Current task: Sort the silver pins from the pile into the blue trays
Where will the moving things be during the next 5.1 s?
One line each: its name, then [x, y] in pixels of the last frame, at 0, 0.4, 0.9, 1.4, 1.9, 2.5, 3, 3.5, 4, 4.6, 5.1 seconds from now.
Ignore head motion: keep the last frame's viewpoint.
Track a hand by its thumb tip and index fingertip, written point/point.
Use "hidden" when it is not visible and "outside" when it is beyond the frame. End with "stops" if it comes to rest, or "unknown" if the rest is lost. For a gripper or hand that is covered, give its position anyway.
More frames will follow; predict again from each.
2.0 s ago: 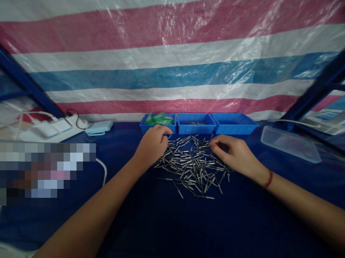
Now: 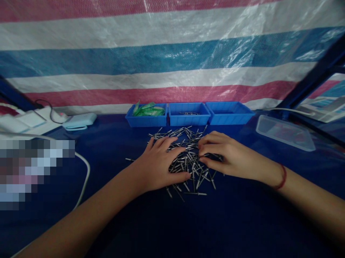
silver pin: hidden hidden hidden [196, 146] [195, 148] [193, 148] [204, 113] [196, 104] hidden hidden hidden
left hand: [190, 177]/[186, 150] [188, 173]/[188, 159] [188, 164]/[186, 163] [193, 154]/[195, 148] [195, 154]/[195, 155] [189, 151]/[192, 150] [168, 129]/[170, 121] [142, 107]/[147, 107] [147, 115]/[152, 110] [159, 130]/[163, 130] [163, 137]/[166, 135]
right hand: [203, 161]/[200, 161] [200, 162]/[200, 163] [200, 156]/[197, 158] [207, 148]/[199, 148] [198, 151]/[197, 149] [200, 152]/[194, 149] [206, 116]/[202, 122] [194, 104]/[194, 106] [205, 139]/[204, 140] [213, 133]/[210, 136] [224, 122]/[217, 130]

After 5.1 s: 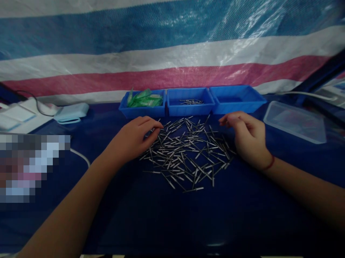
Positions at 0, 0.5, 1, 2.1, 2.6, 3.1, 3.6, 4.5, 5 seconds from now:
pile of silver pins: [186, 150] [186, 150] [187, 155] [187, 141] stops
silver pin: hidden hidden hidden hidden [203, 163] [210, 167] [211, 166] [246, 95] hidden
left hand: [160, 133]/[164, 130] [168, 141]/[169, 136] [172, 153]/[160, 127] [208, 193]/[193, 190] [201, 170]/[200, 165] [204, 168]/[207, 171] [207, 172]/[208, 172] [198, 167]/[201, 156] [196, 171]/[199, 163]
right hand: [229, 116]/[221, 125] [234, 129]/[229, 128] [208, 171]/[210, 130] [205, 173]/[197, 171] [213, 170]/[204, 166] [215, 168]/[211, 169] [217, 167]/[212, 170] [250, 102]/[247, 104] [230, 128]/[224, 128]

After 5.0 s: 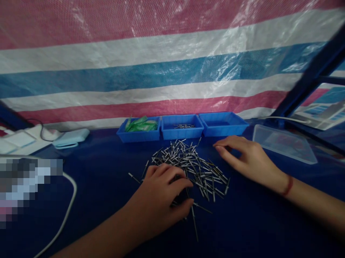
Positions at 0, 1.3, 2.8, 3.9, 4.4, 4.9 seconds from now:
pile of silver pins: [184, 165] [184, 165] [184, 165] [184, 165] [175, 168] [176, 169]
silver pin: hidden [205, 187] [228, 126] hidden hidden hidden
left hand: [189, 198]/[193, 188] [199, 196]/[202, 190] [184, 173]/[187, 165] [181, 155]/[186, 155] [166, 146]/[173, 145] [170, 147]/[176, 146]
right hand: [219, 149]/[215, 150] [211, 189]/[209, 191] [230, 128]/[228, 127] [199, 165]/[194, 158] [171, 197]/[166, 165] [176, 165]/[171, 161]

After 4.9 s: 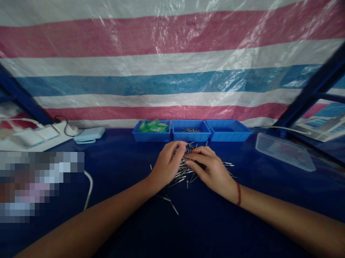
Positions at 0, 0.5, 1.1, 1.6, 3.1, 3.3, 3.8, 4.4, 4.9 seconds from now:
pile of silver pins: [188, 166] [197, 167] stops
left hand: [183, 146]/[188, 146] [188, 152]/[191, 151] [188, 152]/[188, 151] [189, 153]/[189, 152] [189, 165]/[190, 165] [191, 165]/[189, 164] [203, 170]/[203, 167] stops
right hand: [189, 162]/[183, 159] [193, 158]/[191, 152] [192, 157]/[189, 157] [192, 159]/[187, 158] [220, 150]/[216, 146] [211, 159]/[207, 156] [208, 168]/[204, 164] [208, 171]/[206, 168] [209, 169]/[207, 166]

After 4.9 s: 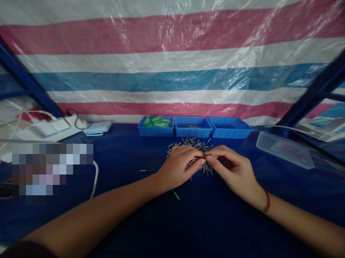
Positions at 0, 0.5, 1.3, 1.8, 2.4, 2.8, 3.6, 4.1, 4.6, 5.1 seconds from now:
silver pin: [204, 156] [201, 154] [234, 126] hidden hidden hidden hidden hidden hidden hidden
silver pin: hidden hidden hidden hidden [203, 150] [205, 151] [206, 153] [203, 153] [225, 124] hidden
left hand: [205, 162]/[205, 160] [201, 157]/[201, 154] [194, 153]/[199, 144] [198, 158]/[196, 154] [194, 147]/[195, 148] [199, 155]/[201, 154] [203, 159]/[203, 155] [202, 157]/[203, 153] [200, 156]/[198, 148] [195, 160]/[195, 159]
right hand: [208, 160]/[207, 158] [210, 157]/[207, 154] [237, 125]/[237, 124] [215, 147]/[210, 140] [207, 155]/[203, 150] [209, 155]/[205, 152] [210, 157]/[208, 156] [210, 154]/[208, 152] [227, 129]/[226, 132] [223, 134]/[224, 127]

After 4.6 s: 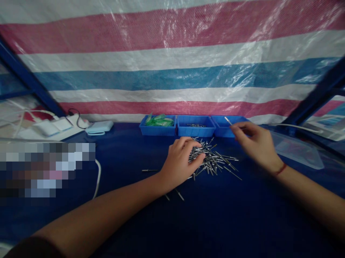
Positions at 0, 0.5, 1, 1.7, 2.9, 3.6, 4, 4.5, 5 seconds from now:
silver pin: hidden hidden hidden [203, 156] [205, 154] [201, 153] [223, 126] hidden hidden
left hand: [203, 156]/[202, 148] [198, 160]/[198, 159] [197, 159]/[195, 159] [193, 159]/[194, 155] [203, 156]/[203, 156] [203, 155]/[200, 154] [199, 154]/[198, 149] [199, 160]/[196, 158] [203, 156]/[201, 155]
right hand: [231, 128]/[230, 131] [227, 133]/[228, 125] [214, 152]/[210, 147] [209, 159]/[204, 157] [208, 157]/[206, 154] [209, 155]/[203, 153] [226, 132]/[223, 135] [227, 131]/[226, 140] [207, 160]/[203, 157]

